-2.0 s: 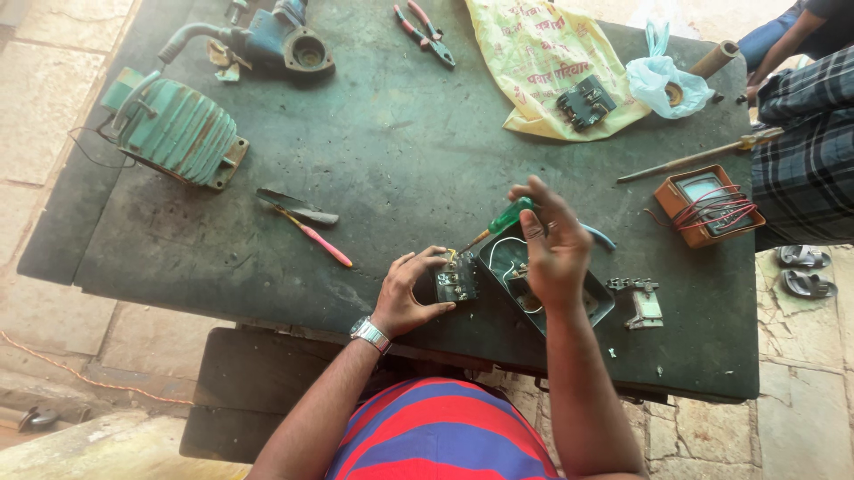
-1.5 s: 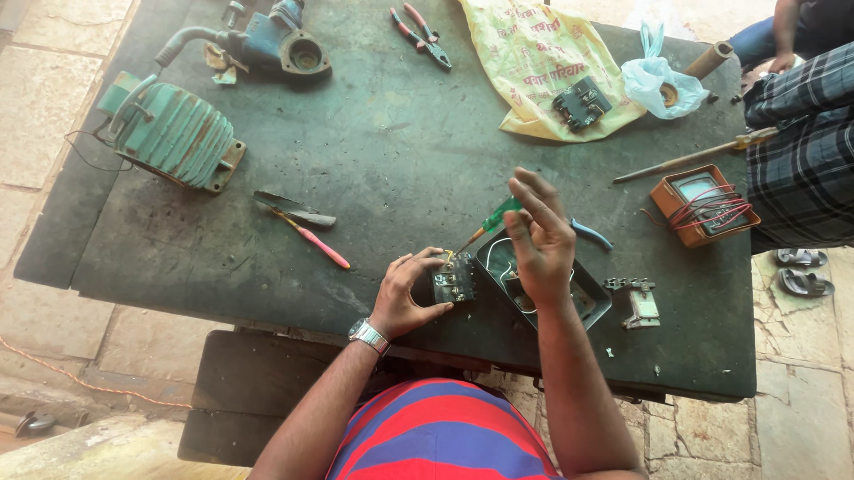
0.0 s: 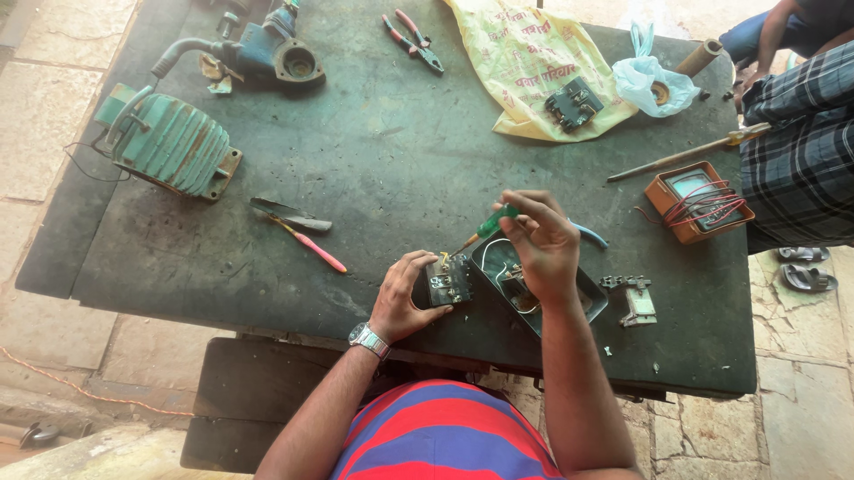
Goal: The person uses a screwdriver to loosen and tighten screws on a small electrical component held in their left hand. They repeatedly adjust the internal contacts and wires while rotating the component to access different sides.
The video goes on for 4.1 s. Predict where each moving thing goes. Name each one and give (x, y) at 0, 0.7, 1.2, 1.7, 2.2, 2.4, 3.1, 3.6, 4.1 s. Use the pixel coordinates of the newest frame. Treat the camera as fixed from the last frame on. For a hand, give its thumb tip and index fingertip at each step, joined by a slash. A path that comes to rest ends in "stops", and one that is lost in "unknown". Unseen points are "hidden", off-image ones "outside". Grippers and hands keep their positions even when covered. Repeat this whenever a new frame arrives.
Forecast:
green-handled screwdriver: (482, 232) (481, 228) (490, 238) (486, 257) (496, 257) (495, 256) (475, 264) stops
black contactor block with yellow wire: (448, 280) (448, 279) (429, 264) stops
left hand: (462, 305)/(447, 243) (460, 303)/(446, 244) (450, 285)/(421, 234) stops
right hand: (504, 220)/(505, 194) (506, 215)/(507, 186) (499, 234)/(524, 201) (490, 252)/(512, 222) (504, 247)/(533, 219) (504, 243)/(533, 215) (479, 253)/(479, 237) (508, 241)/(490, 254) (508, 238)/(498, 244)

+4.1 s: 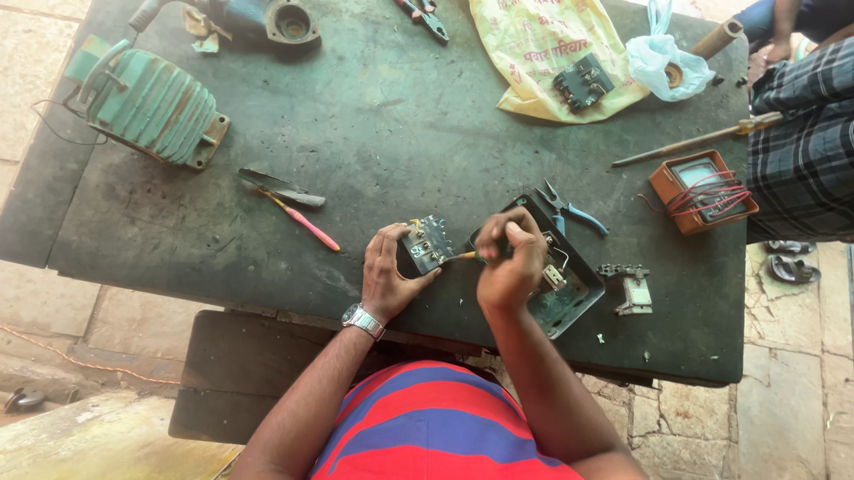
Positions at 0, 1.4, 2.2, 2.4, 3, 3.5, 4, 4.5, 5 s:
black contactor block with yellow wire: (426, 245) (433, 250) (450, 254) (451, 256) (433, 258) (433, 258) (439, 256) (437, 257) (431, 255)
left hand: (445, 264)/(415, 215) (426, 247)/(423, 233) (430, 247)/(429, 238) (434, 246)/(432, 235) (398, 200)/(395, 194) (441, 222)/(433, 206) (434, 216)/(424, 211) (436, 214)/(428, 209) (384, 207)/(384, 201)
right hand: (509, 223)/(498, 229) (490, 239)/(491, 217) (473, 259)/(476, 237) (470, 260)/(477, 238) (473, 254)/(474, 239) (476, 259)/(473, 236) (474, 261)/(479, 237) (479, 256)/(480, 231) (474, 258)/(482, 230)

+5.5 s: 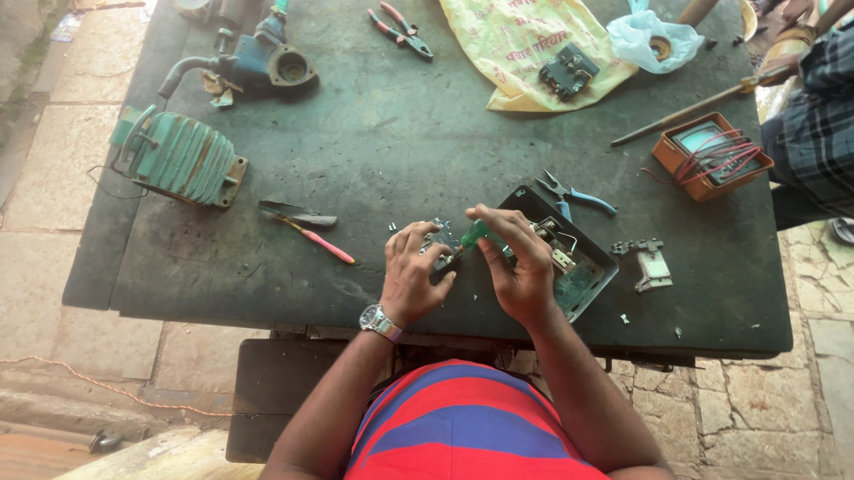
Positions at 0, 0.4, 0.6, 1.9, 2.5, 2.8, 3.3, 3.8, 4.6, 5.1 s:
green-handled screwdriver: (471, 237) (524, 236) (521, 240) (506, 240) (526, 223) (542, 209) (517, 235) (515, 299) (477, 228) (464, 240)
black contactor block with yellow wire: (435, 247) (439, 242) (437, 244) (428, 248) (433, 247) (433, 247) (433, 247) (427, 265) (421, 262) (415, 250)
light grey contactor cover piece: hidden hidden hidden hidden (387, 221) (421, 183) (437, 185) stops
dark grey contactor cover piece: hidden hidden hidden hidden (471, 213) (458, 189) (468, 182) stops
left hand: (455, 267)/(451, 247) (456, 259)/(453, 259) (458, 255)/(455, 251) (445, 269)/(418, 203) (410, 232)/(377, 196) (449, 199)/(415, 141) (443, 284)/(423, 209) (437, 293)/(417, 238) (442, 284)/(397, 231) (442, 251)/(389, 207)
right hand: (479, 240)/(478, 209) (541, 235)/(541, 206) (538, 239)/(538, 213) (452, 245)/(415, 205) (468, 243)/(466, 172) (453, 222)/(455, 147) (492, 226)/(495, 214) (434, 258)/(447, 246) (455, 224)/(459, 213) (407, 224)/(431, 181)

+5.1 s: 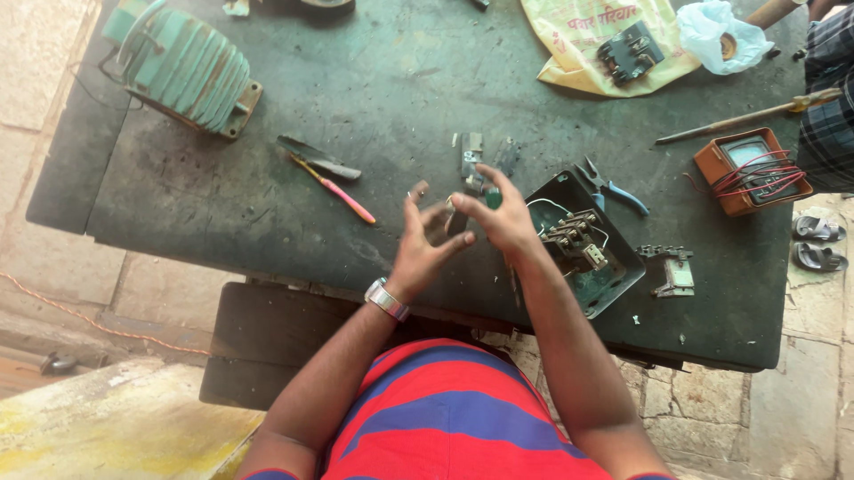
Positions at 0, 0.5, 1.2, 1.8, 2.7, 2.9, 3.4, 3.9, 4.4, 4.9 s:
green-handled screwdriver: (499, 220) (488, 186) (501, 185) (484, 196) (487, 209) (489, 212) (511, 266) (599, 266) (610, 298) (534, 301)
black contactor block with yellow wire: (450, 223) (460, 203) (470, 205) (459, 203) (464, 205) (469, 207) (457, 250) (455, 252) (435, 222) (463, 225)
left hand: (482, 230)/(425, 170) (400, 225)/(339, 173) (400, 217)/(386, 208) (388, 222)/(383, 198) (387, 218)/(382, 194) (390, 211)/(386, 192) (404, 181)/(467, 187) (403, 209)/(475, 207) (383, 185)/(444, 175) (434, 176)/(484, 185)
right hand: (445, 194)/(471, 150) (443, 188)/(486, 153) (461, 192)/(492, 156) (449, 195)/(485, 160) (447, 203)/(491, 163) (450, 214)/(494, 171) (479, 262)/(472, 179) (608, 241)/(590, 235) (593, 281)/(564, 271) (508, 285)/(507, 278)

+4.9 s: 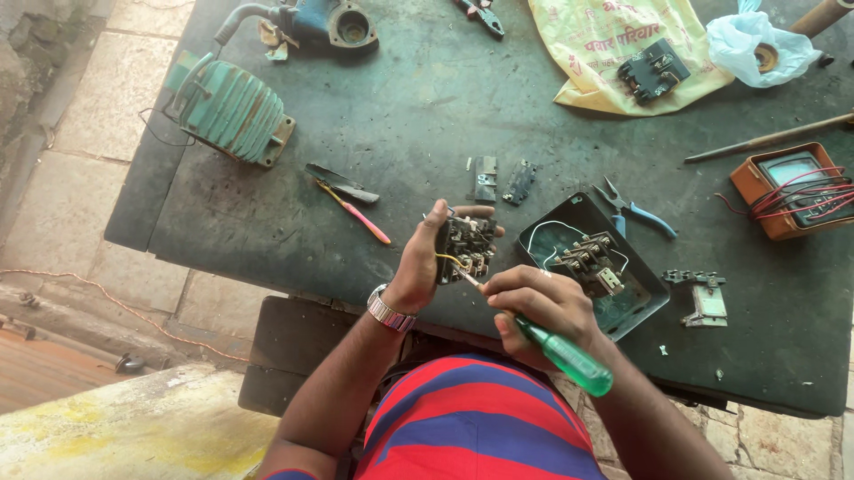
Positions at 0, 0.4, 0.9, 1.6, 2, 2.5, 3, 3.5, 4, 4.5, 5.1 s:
green-handled screwdriver: (527, 327) (561, 279) (572, 303) (556, 297) (523, 337) (539, 328) (522, 356) (510, 380) (499, 396) (495, 399) (497, 406)
black contactor block with yellow wire: (466, 248) (473, 253) (466, 249) (461, 251) (456, 244) (443, 244) (450, 247) (444, 242) stops
left hand: (437, 201)/(490, 209) (444, 197)/(507, 217) (430, 197)/(496, 207) (422, 195)/(496, 206) (406, 196)/(484, 197) (394, 194)/(473, 195) (416, 218)/(473, 197) (393, 216)/(451, 186) (388, 219)/(449, 187) (388, 221)/(446, 185) (379, 227)/(435, 182)
right hand: (500, 309)/(500, 301) (552, 263)/(528, 275) (565, 292)/(543, 293) (549, 282)/(528, 289) (504, 318)/(492, 317) (533, 321)/(517, 320) (496, 328)/(497, 337) (489, 338)/(490, 344) (477, 363)/(487, 360) (477, 365)/(483, 363) (481, 371)/(489, 369)

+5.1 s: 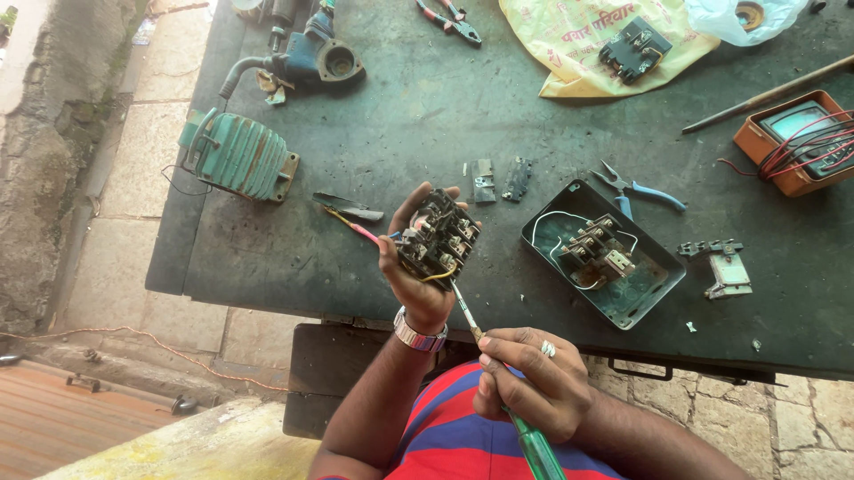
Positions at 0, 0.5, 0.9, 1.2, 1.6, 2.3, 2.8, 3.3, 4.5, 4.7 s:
green-handled screwdriver: (504, 393) (538, 379) (548, 374) (554, 376) (553, 385) (567, 393) (565, 375) (574, 356) (542, 354) (529, 378)
black contactor block with yellow wire: (438, 239) (443, 246) (447, 252) (449, 254) (451, 257) (453, 259) (463, 254) (469, 254) (444, 256) (448, 260)
left hand: (375, 237)/(424, 188) (379, 243)/(443, 191) (382, 248)/(453, 198) (383, 253)/(459, 204) (392, 256)/(462, 206) (399, 259)/(465, 207) (422, 236)/(474, 198) (433, 232)/(482, 201) (381, 235)/(451, 202) (382, 240)/(456, 207)
right hand: (485, 361)/(493, 359) (510, 346)/(509, 348) (528, 350)/(519, 343) (529, 352)/(521, 350) (531, 357)/(524, 356) (545, 366)/(536, 359) (538, 357)/(532, 346) (551, 337)/(544, 336) (509, 333)/(501, 336) (494, 350)/(491, 350)

